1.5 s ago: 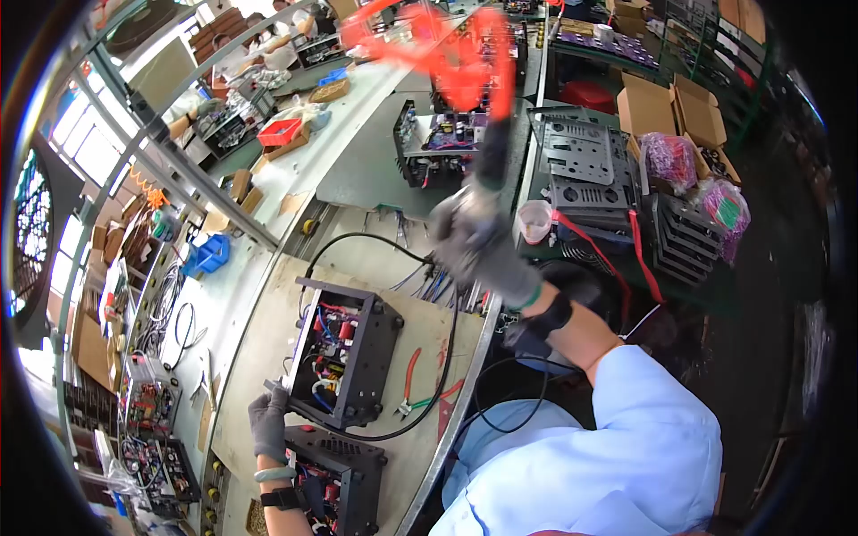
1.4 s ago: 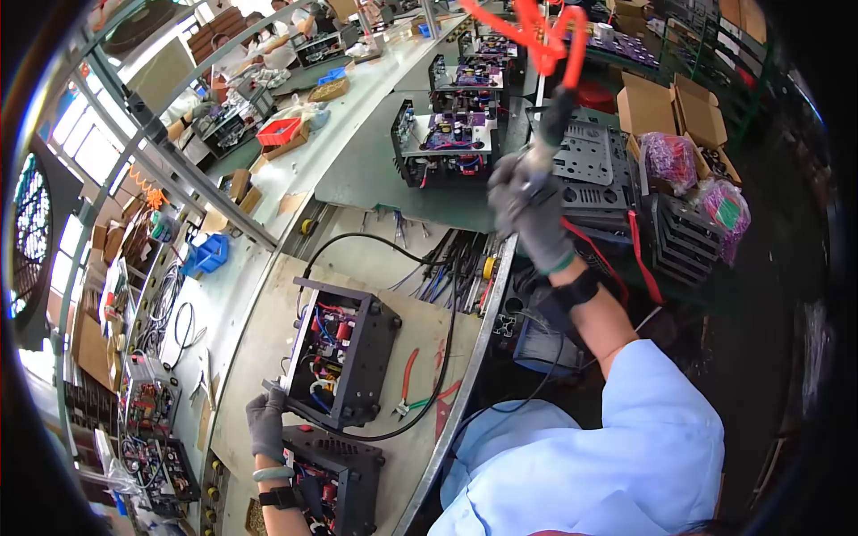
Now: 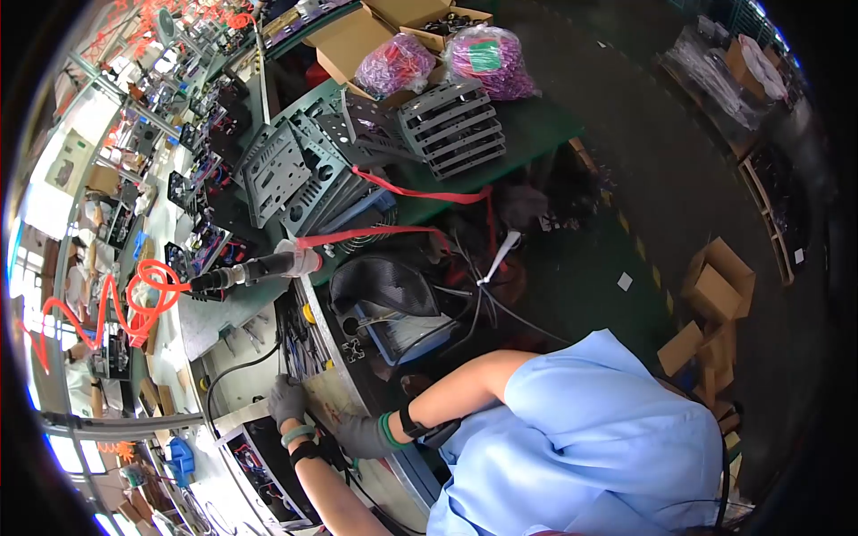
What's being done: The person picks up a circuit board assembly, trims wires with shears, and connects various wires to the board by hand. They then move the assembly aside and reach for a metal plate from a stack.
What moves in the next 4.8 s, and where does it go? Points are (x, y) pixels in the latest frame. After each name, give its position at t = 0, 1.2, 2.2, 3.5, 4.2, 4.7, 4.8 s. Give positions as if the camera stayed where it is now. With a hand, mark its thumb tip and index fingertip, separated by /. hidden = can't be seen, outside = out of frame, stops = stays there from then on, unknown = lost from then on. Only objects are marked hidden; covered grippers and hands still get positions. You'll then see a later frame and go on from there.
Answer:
shears with red and green handles: hidden (279, 453) hidden hidden (298, 447) (369, 501) (375, 499)
black welder case with power cord: (268, 469) outside stops
beige conveyor pallet: (315, 462) outside outside stops
dark green conveyor pallet: (225, 275) (225, 275) (214, 298) (342, 486) stops
metal chassis with purple circuit board: (221, 255) (221, 255) (203, 278) outside outside outside outside
metal chassis with purple circuit board: (201, 188) hidden hidden (240, 477) (269, 485) stops
left hand: (292, 379)/(287, 379) outside outside outside outside outside outside
right hand: (363, 446)/(359, 441) (289, 418)/(295, 415) (261, 336)/(250, 327) (285, 450)/(266, 427) (319, 434)/(302, 428) (392, 456)/(353, 481) (392, 456)/(363, 473)

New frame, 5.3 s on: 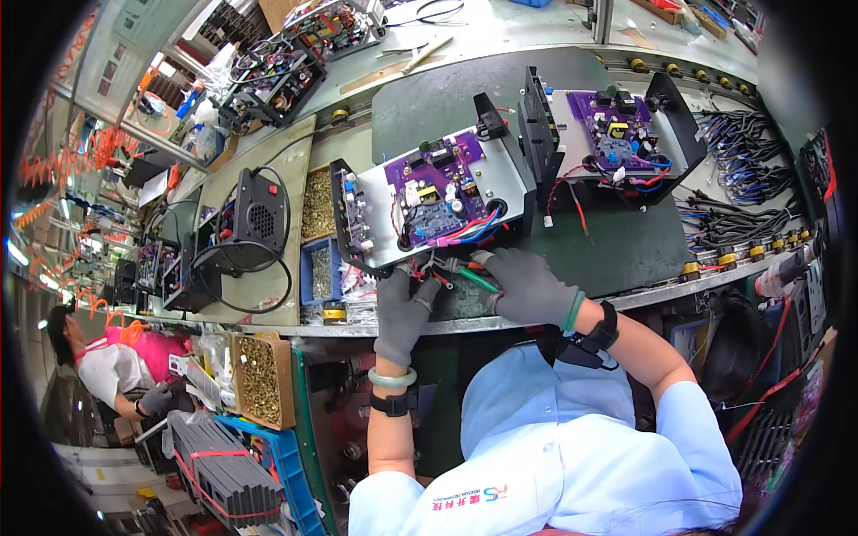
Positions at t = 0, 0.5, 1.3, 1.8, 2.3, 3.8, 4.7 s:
shears with red and green handles: (465, 272) (480, 297) (622, 227) (620, 226) (604, 254) (681, 220) (681, 220)
metal chassis with purple circuit board: (434, 196) (437, 193) (437, 193) (437, 193) (437, 193) (521, 192) (531, 185)
left hand: (436, 283)/(423, 259) (442, 292)/(462, 279) (579, 237)/(584, 231) (580, 224)/(586, 220) (584, 226)/(593, 225) (483, 262)/(465, 238) (481, 156)/(467, 135)
right hand: (491, 294)/(480, 257) (475, 300)/(451, 317) (600, 238)/(589, 240) (603, 237)/(588, 240) (604, 272)/(587, 272) (547, 104)/(526, 98) (563, 122)/(565, 124)

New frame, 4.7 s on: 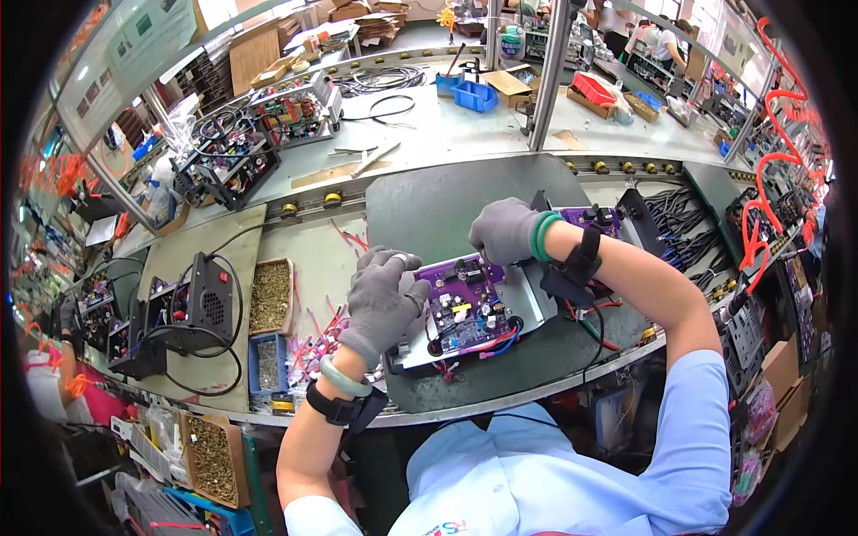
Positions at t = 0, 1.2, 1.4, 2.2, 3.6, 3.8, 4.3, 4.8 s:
left hand: (425, 285)/(414, 265) (451, 329)/(446, 303) (453, 314)/(446, 287) (504, 317)/(502, 311) (501, 380)/(497, 362) (508, 366)/(495, 363) (500, 312)/(519, 347) (509, 373)/(509, 348)
right hand: (496, 251)/(497, 251) (506, 344)/(500, 337) (524, 299)/(522, 296) (508, 311)/(512, 299) (496, 299)/(488, 298) (490, 301)/(491, 296) (514, 333)/(516, 323) (508, 286)/(509, 288)

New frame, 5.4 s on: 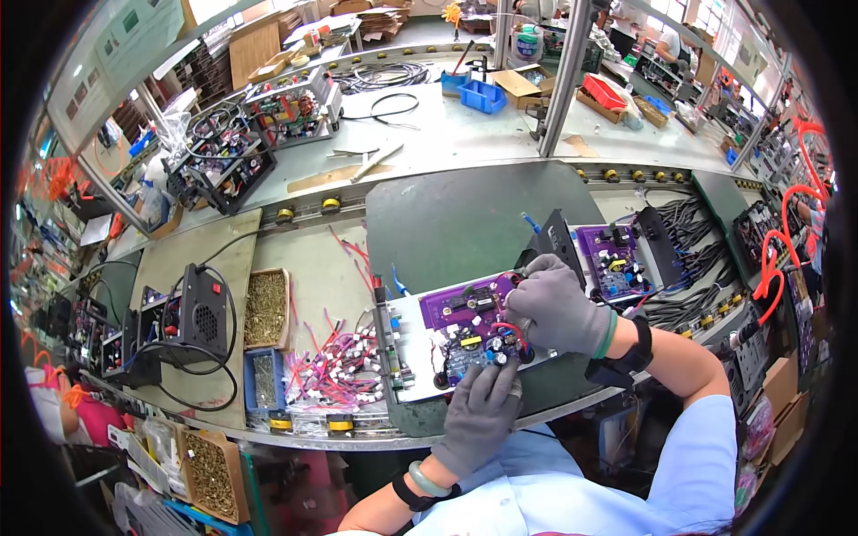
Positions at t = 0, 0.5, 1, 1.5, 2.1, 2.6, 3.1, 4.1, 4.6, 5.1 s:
metal chassis with purple circuit board: (468, 334) (468, 334) (468, 335) (470, 337) (471, 338) (473, 349) (462, 356) (467, 331) (465, 358) (476, 332)
left hand: (516, 404)/(515, 382) (516, 401)/(515, 380) (418, 335)/(421, 319) (428, 346)/(428, 328) (453, 400)/(451, 391) (453, 412)/(456, 400) (441, 397)/(433, 387) (414, 296)/(417, 285) (417, 310)/(420, 305) (413, 312)/(422, 304)
right hand: (519, 314)/(518, 317) (515, 318)/(513, 316) (520, 322)/(514, 316) (511, 311)/(510, 307) (527, 323)/(514, 314) (493, 332)/(488, 321) (464, 404)/(456, 394) (466, 404)/(436, 398) (439, 386)/(433, 371) (436, 377)/(428, 364)

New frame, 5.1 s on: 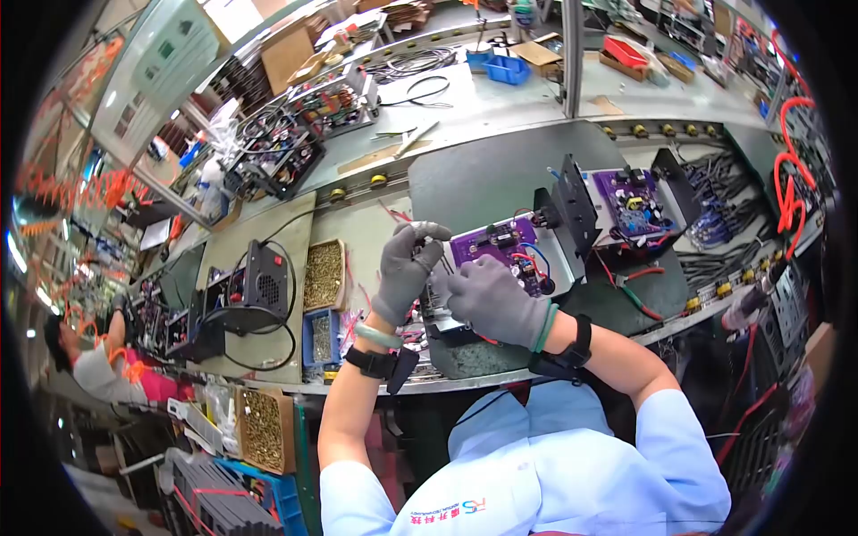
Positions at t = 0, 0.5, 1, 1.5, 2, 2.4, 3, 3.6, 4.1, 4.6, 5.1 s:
left hand: (439, 247)/(446, 239) (437, 239)/(441, 224) (402, 282)/(398, 268) (440, 272)/(435, 262) (426, 285)/(433, 262) (425, 284)/(430, 264) (434, 269)/(428, 261) (398, 255)/(404, 243) (428, 255)/(420, 253) (433, 300)/(415, 257) (429, 299)/(408, 258)
right hand: (461, 304)/(453, 292) (454, 310)/(442, 292) (446, 275)/(441, 273) (448, 276)/(453, 274) (450, 271)/(446, 261) (438, 275)/(440, 268) (449, 293)/(451, 277) (438, 268)/(432, 263) (441, 255)/(438, 253) (435, 271)/(438, 278) (434, 272)/(440, 275)

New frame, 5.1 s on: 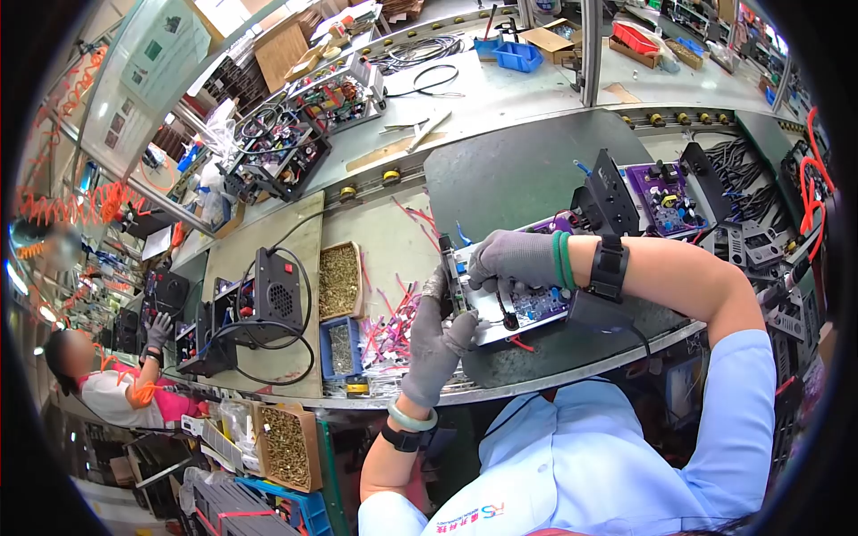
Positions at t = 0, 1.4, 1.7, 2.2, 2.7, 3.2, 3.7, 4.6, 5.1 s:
short wire with white connectors: hidden hidden (398, 255) (530, 254) (506, 240) (508, 246) (521, 210) hidden hidden
left hand: (471, 315)/(442, 267) (366, 290)/(359, 289) (399, 245)/(398, 228) (553, 274)/(557, 254) (511, 253)/(510, 247) (513, 268)/(515, 264) (527, 250)/(523, 195) (463, 286)/(446, 284) (461, 287)/(447, 289)
right hand: (474, 284)/(481, 286) (584, 246)/(577, 237) (524, 305)/(509, 269) (545, 295)/(539, 297) (568, 235)/(569, 206) (570, 241)/(569, 225) (571, 239)/(570, 228) (483, 261)/(483, 258) (486, 260)/(487, 260)

